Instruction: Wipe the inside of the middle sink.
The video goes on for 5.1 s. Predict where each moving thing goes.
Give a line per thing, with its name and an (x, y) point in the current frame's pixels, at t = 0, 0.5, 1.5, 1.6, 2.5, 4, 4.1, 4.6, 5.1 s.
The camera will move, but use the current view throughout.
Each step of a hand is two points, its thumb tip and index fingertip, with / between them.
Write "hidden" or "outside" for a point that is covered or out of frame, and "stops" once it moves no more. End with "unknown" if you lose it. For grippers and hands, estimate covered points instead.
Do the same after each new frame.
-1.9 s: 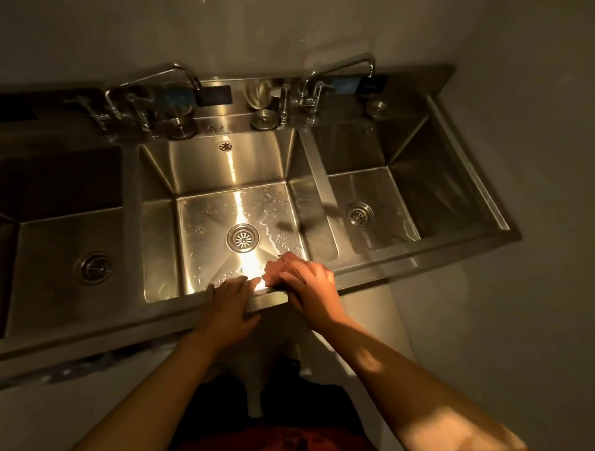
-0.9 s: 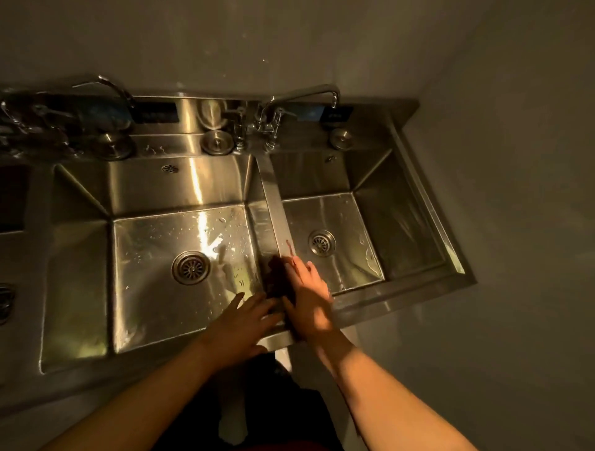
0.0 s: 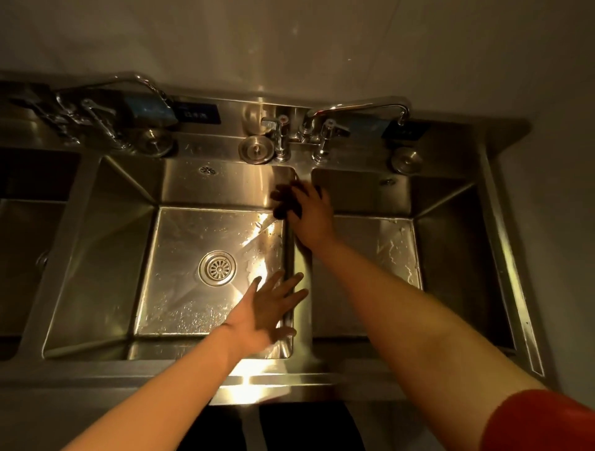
dark reddish-brown cloth: (292, 199) (277, 316) (109, 276) (91, 272) (117, 306) (116, 266) (117, 301) (106, 232) (133, 179)
left hand: (294, 329)/(305, 287) (247, 375)/(268, 348) (71, 274)/(62, 243) (68, 272)/(60, 243) (68, 276)/(60, 245) (67, 275)/(58, 243) (67, 273)/(59, 242) (76, 251)/(69, 221) (113, 243)/(81, 206)
right hand: (291, 213)/(293, 188) (263, 330)/(259, 304) (114, 264)/(127, 253) (88, 264)/(105, 249) (114, 296)/(131, 284) (117, 254)/(126, 244) (117, 280)/(121, 275) (83, 221)/(105, 205) (144, 204)/(123, 197)

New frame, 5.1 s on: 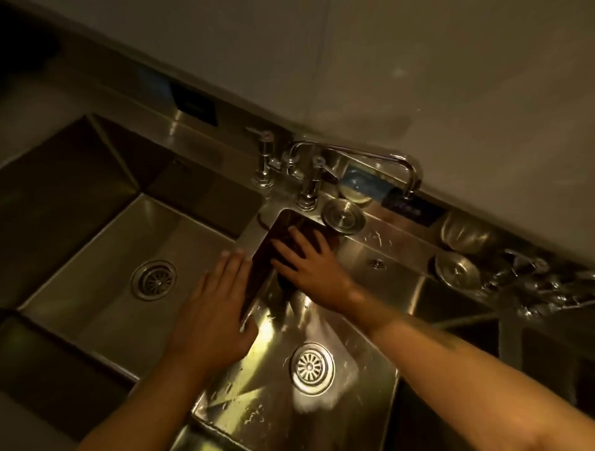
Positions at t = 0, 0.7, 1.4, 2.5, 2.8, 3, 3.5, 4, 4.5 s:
dark reddish-brown cloth: (299, 244) (413, 296) (343, 264) (296, 259) (258, 377) (242, 438) (202, 450) outside outside
right hand: (299, 276)/(279, 257) (408, 323)/(390, 303) (342, 280)/(324, 270) (284, 284)/(273, 267) (266, 365)/(255, 345) (242, 423)/(232, 396) (191, 442)/(186, 431) outside outside

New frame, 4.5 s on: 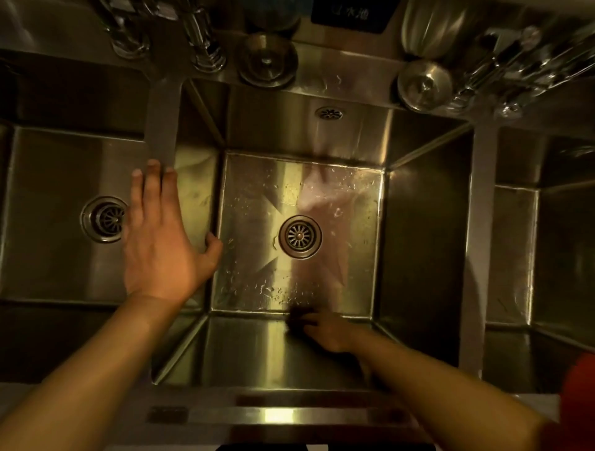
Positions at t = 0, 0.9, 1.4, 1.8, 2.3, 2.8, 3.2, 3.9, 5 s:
dark reddish-brown cloth: (309, 325) (259, 352) (344, 328) (420, 339) (396, 176) (417, 335) (418, 176) (383, 309) (335, 198)
left hand: (209, 231)/(160, 169) (211, 232)/(165, 173) (302, 307)/(291, 267) (366, 339)/(352, 304) (387, 358)/(368, 351) (389, 353)/(373, 350) (387, 352)/(368, 347) (368, 346)/(361, 328) (199, 229)/(162, 169)
right hand: (304, 325)/(292, 322) (265, 358)/(248, 344) (351, 338)/(338, 322) (397, 347)/(386, 329) (402, 184)/(400, 169) (386, 333)/(378, 319) (414, 194)/(414, 176) (380, 311)/(383, 307) (321, 192)/(334, 173)

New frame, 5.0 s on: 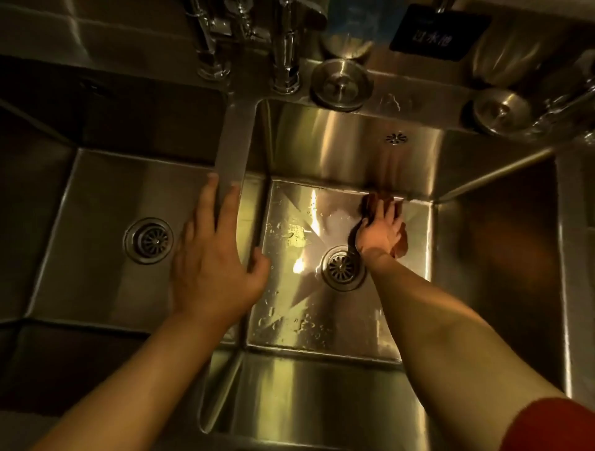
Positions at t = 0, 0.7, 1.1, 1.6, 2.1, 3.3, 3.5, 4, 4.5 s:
dark reddish-brown cloth: (383, 228) (310, 320) (397, 266) (291, 250) (345, 280) (321, 298) (393, 268) (352, 337) (288, 320)
left hand: (263, 249)/(234, 183) (248, 252)/(239, 186) (269, 256)/(239, 185) stops
right hand: (368, 221)/(381, 202) (315, 343)/(294, 323) (395, 277)/(397, 249) (279, 271)/(272, 241) (351, 292)/(331, 276) (335, 308)/(312, 289) (392, 282)/(386, 250) (364, 355)/(340, 343) (290, 334)/(272, 319)

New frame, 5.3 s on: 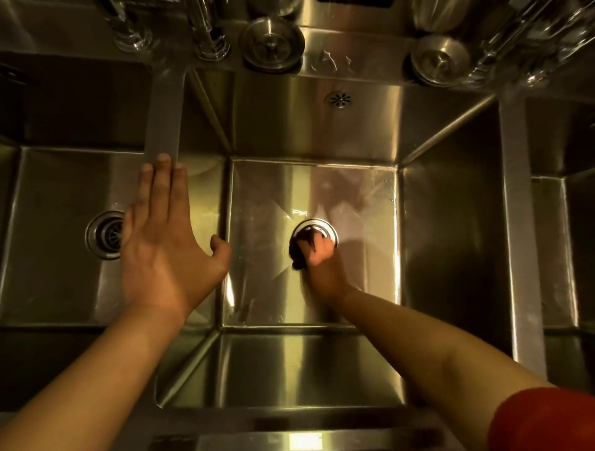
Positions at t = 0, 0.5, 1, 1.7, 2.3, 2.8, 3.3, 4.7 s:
dark reddish-brown cloth: (306, 247) (257, 306) (306, 216) (324, 302) (377, 201) (381, 243) (372, 280) (253, 296)
right hand: (304, 253)/(303, 250) (258, 321)/(234, 311) (313, 227)/(304, 200) (331, 314)/(302, 302) (370, 195)/(363, 173) (380, 256)/(370, 224) (381, 295)/(379, 253) (255, 304)/(232, 296)

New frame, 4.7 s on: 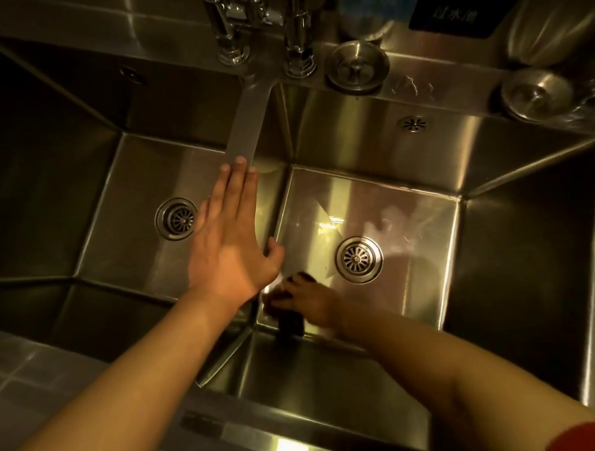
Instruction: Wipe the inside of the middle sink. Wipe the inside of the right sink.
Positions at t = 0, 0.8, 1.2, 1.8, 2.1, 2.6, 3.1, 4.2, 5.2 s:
dark reddish-brown cloth: (289, 300) (286, 312) (352, 332) outside outside outside outside outside outside
left hand: (272, 234)/(244, 166) (274, 236)/(245, 167) (277, 244)/(251, 175) (268, 415)/(281, 377) outside/(308, 415) outside outside outside outside
right hand: (290, 309)/(269, 297) (281, 322)/(267, 308) (357, 363)/(342, 334) outside/(460, 450) outside outside outside outside outside

